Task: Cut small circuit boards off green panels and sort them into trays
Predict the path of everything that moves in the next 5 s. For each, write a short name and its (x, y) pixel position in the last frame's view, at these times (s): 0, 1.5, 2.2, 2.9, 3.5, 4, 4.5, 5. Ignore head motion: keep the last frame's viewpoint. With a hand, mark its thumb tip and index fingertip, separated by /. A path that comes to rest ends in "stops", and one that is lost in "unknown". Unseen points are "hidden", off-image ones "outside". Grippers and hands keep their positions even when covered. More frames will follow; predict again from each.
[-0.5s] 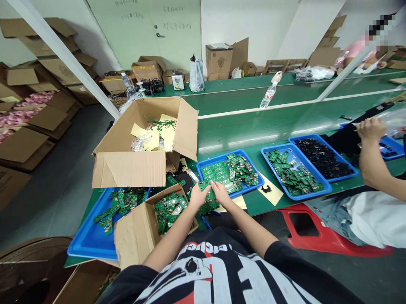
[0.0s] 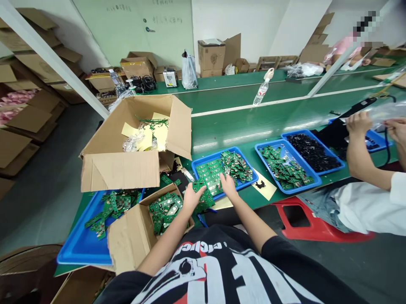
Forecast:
partial green circuit board panel: (204, 197) (201, 198) (201, 198) (200, 197) (202, 192) (201, 188) (203, 188) (205, 191)
left hand: (204, 187)/(198, 187) (229, 179)/(227, 181) (237, 156)/(232, 154) (198, 190)/(195, 183) (201, 176)/(196, 181) (212, 178)/(210, 178) (212, 180)/(207, 180) (212, 180)/(204, 179)
right hand: (222, 175)/(221, 180) (229, 180)/(230, 184) (247, 174)/(248, 171) (207, 194)/(207, 194) (210, 177)/(209, 181) (213, 177)/(216, 183) (213, 179)/(215, 184) (223, 175)/(222, 179)

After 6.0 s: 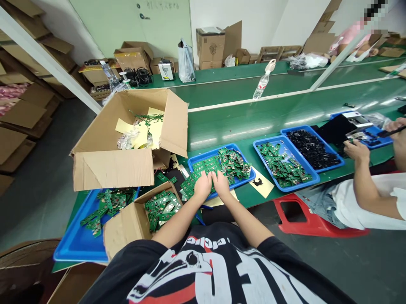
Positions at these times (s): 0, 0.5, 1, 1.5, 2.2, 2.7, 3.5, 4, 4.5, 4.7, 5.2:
partial green circuit board panel: (191, 187) (194, 183) (200, 188) (200, 188) (200, 188) (193, 191) (208, 187) (202, 185) (210, 188) (217, 183) (209, 180)
full green circuit board panel: (208, 168) (208, 168) (208, 168) (209, 173) (194, 179) (191, 171) (185, 171) stops
left hand: (210, 173)/(206, 174) (217, 170)/(212, 171) (216, 160)/(213, 157) (200, 163)/(197, 163) (182, 169)/(180, 169) (177, 169)/(175, 168) (200, 180)/(196, 176) (202, 186)/(200, 183) (200, 191)/(199, 188) (201, 197)/(198, 194) (203, 177)/(206, 177)
right hand: (213, 173)/(213, 178) (225, 168)/(225, 169) (235, 164)/(237, 158) (219, 177)/(220, 168) (220, 176)/(220, 169) (201, 195)/(199, 189) (219, 181)/(216, 178) (210, 185)/(211, 181) (212, 185)/(214, 183) (220, 179)/(219, 178) (217, 177)/(213, 177)

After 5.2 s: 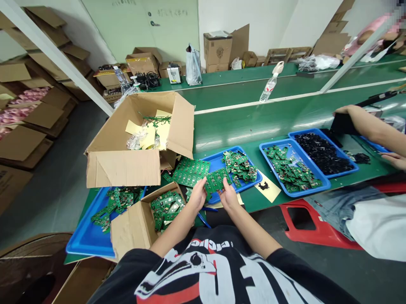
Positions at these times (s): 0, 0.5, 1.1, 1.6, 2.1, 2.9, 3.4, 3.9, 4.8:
partial green circuit board panel: (216, 181) (212, 186) (208, 187) (210, 189) (209, 189) hidden hidden hidden (202, 197)
left hand: (209, 178)/(212, 178) (214, 184)/(209, 176) (214, 188)/(209, 184) (211, 179)/(210, 183) (212, 179)/(211, 184) (212, 178)/(212, 182) (215, 175)/(214, 179) (223, 169)/(219, 169) (206, 190)/(199, 192)
right hand: (223, 178)/(219, 178) (219, 176)/(220, 180) (218, 179)/(220, 181) (212, 180)/(215, 185) (217, 178)/(222, 179) (212, 178)/(212, 182) unknown

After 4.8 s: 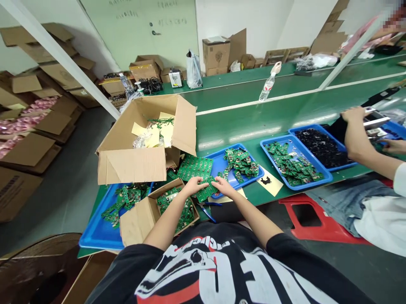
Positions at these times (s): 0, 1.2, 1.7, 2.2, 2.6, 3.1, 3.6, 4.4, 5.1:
partial green circuit board panel: (206, 191) (211, 186) (211, 185) (209, 181) (213, 184) hidden hidden hidden hidden
full green circuit board panel: (195, 169) (195, 169) (195, 169) (195, 169) (195, 169) (195, 169) (195, 171) (197, 166) (205, 178)
left hand: (209, 184)/(203, 187) (214, 186)/(211, 175) (213, 179)/(210, 180) (211, 175)/(210, 178) (210, 175)/(212, 180) (211, 181)/(208, 184) (196, 175)/(195, 175) (196, 170)/(198, 172) (205, 196)/(202, 191)
right hand: (212, 181)/(212, 185) (213, 176)/(215, 183) (214, 176)/(214, 181) (219, 174)/(223, 176) (213, 175)/(213, 181) (218, 174)/(221, 176) (223, 180)/(225, 176) (220, 174)/(221, 176) (220, 183)/(218, 179)

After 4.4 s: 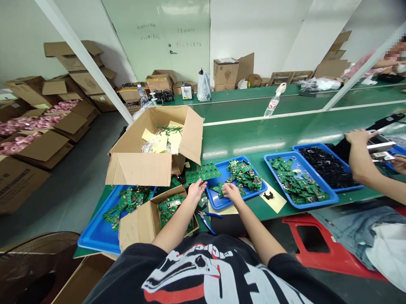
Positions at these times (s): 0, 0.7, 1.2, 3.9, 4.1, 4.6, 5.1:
full green circuit board panel: (202, 174) (209, 186) (190, 196) outside outside outside outside
blue-handled cutters: (207, 218) (207, 218) hidden outside outside outside outside
left hand: (200, 178)/(201, 180) (208, 204)/(205, 199) (184, 210)/(185, 206) outside outside outside outside
right hand: (224, 184)/(224, 186) (223, 193)/(221, 189) (210, 225)/(213, 216) outside outside outside outside

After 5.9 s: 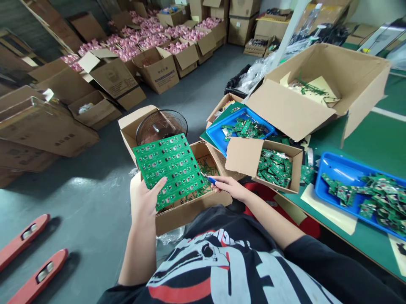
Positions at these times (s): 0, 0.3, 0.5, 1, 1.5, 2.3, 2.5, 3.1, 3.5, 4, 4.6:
full green circuit board panel: (172, 170) (173, 169) (173, 170) (172, 172) (170, 175) (171, 179) (172, 182) (157, 178) (177, 206) (184, 177) (179, 174)
blue-handled cutters: (212, 180) (214, 174) (210, 171) (210, 169) (205, 167) (202, 163) (203, 162) (200, 158) (203, 165) (222, 156) (213, 172)
right hand: (214, 183)/(206, 179) (213, 174)/(205, 171) (209, 175)/(205, 170) (210, 170)/(202, 168) (203, 172)/(199, 166) (202, 166)/(197, 162) (205, 163)/(197, 161) (196, 163)/(201, 154) (201, 178)/(198, 168) (214, 166)/(217, 164) (207, 180)/(206, 171)

